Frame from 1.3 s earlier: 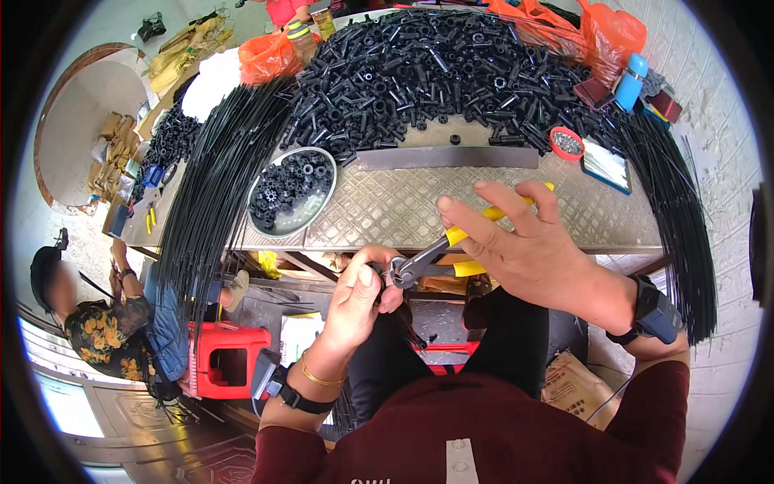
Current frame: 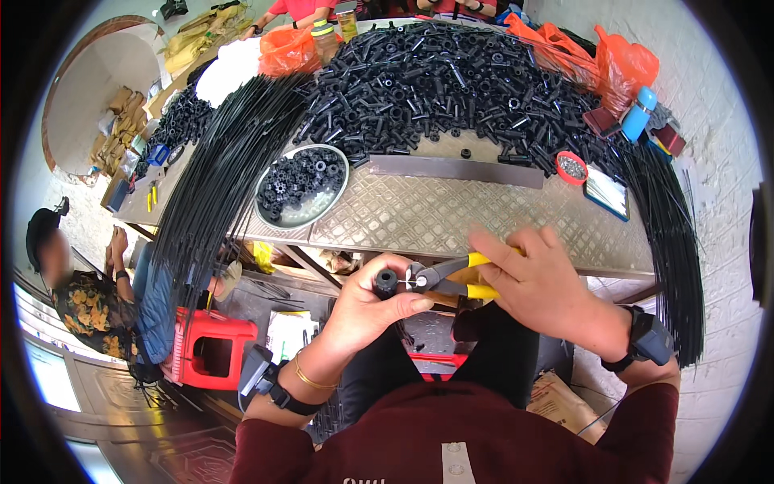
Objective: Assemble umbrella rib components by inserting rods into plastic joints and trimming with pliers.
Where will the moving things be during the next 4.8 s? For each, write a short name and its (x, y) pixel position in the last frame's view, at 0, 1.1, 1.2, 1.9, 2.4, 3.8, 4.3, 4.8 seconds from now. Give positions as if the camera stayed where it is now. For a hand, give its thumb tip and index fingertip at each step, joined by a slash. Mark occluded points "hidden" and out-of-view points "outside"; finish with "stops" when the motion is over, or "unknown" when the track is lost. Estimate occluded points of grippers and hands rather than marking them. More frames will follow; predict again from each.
yellow-handled cutting pliers: (452, 276) (446, 313) (444, 310) (439, 330) (436, 336) (554, 149) (591, 135) (429, 245)
black umbrella rib assembly with plastic hub: (386, 284) (379, 294) (378, 292) (375, 299) (381, 301) (399, 260) (395, 268) (401, 289)
left hand: (427, 301)/(413, 277) (423, 329)/(412, 293) (423, 327)/(411, 292) (351, 299)/(413, 285) (362, 302)/(420, 299) (393, 263)/(410, 260) (381, 262)/(410, 263) (435, 298)/(423, 247)
right hand: (497, 289)/(484, 266) (496, 362)/(467, 315) (493, 362)/(465, 319) (461, 364)/(440, 348) (467, 348)/(461, 368) (563, 170)/(565, 163) (579, 148)/(577, 156) (435, 285)/(432, 293)

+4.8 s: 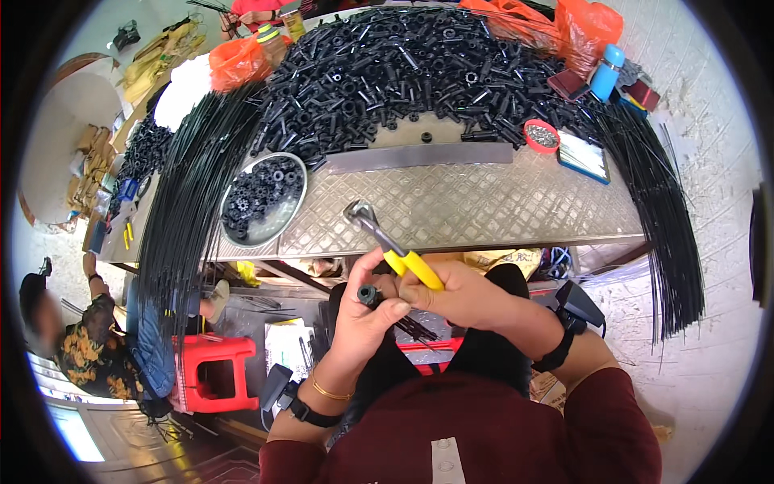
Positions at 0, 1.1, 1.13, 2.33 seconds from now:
yellow-handled cutting pliers: (392, 248) (405, 257) (404, 257) (363, 321)
black umbrella rib assembly with plastic hub: (371, 298) (380, 318) (380, 318) hidden
left hand: (407, 303)/(389, 249) (355, 302)/(391, 269) (355, 303)/(390, 270) (362, 300)/(382, 264)
right hand: (403, 291)/(404, 298) (396, 300)/(388, 305) (395, 301)/(387, 303) (383, 328)/(381, 314)

